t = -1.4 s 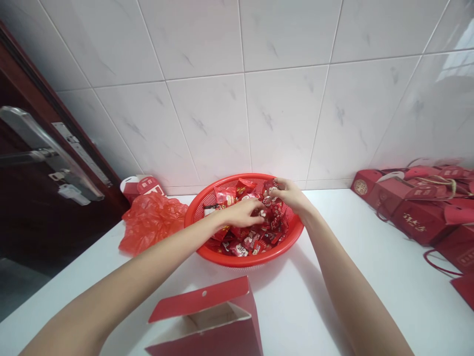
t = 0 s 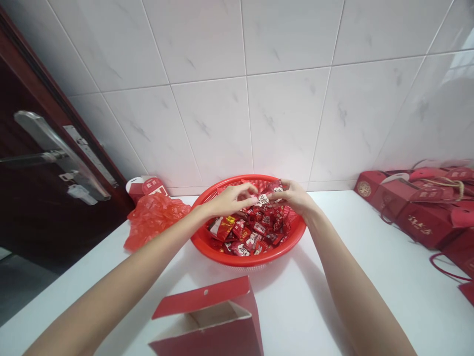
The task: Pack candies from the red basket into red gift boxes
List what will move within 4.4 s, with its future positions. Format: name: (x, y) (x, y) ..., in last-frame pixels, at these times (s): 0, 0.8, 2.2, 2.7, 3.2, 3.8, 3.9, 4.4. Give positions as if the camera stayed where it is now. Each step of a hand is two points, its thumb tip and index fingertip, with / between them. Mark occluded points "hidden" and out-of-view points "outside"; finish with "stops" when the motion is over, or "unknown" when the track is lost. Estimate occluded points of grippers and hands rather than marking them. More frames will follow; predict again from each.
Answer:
left hand: (258, 201)/(257, 197) (255, 209)/(251, 213) (243, 224)/(244, 220) (244, 235)/(250, 215) (234, 211)/(237, 212) (238, 221)/(240, 209) (240, 221)/(238, 212) (243, 206)/(238, 216)

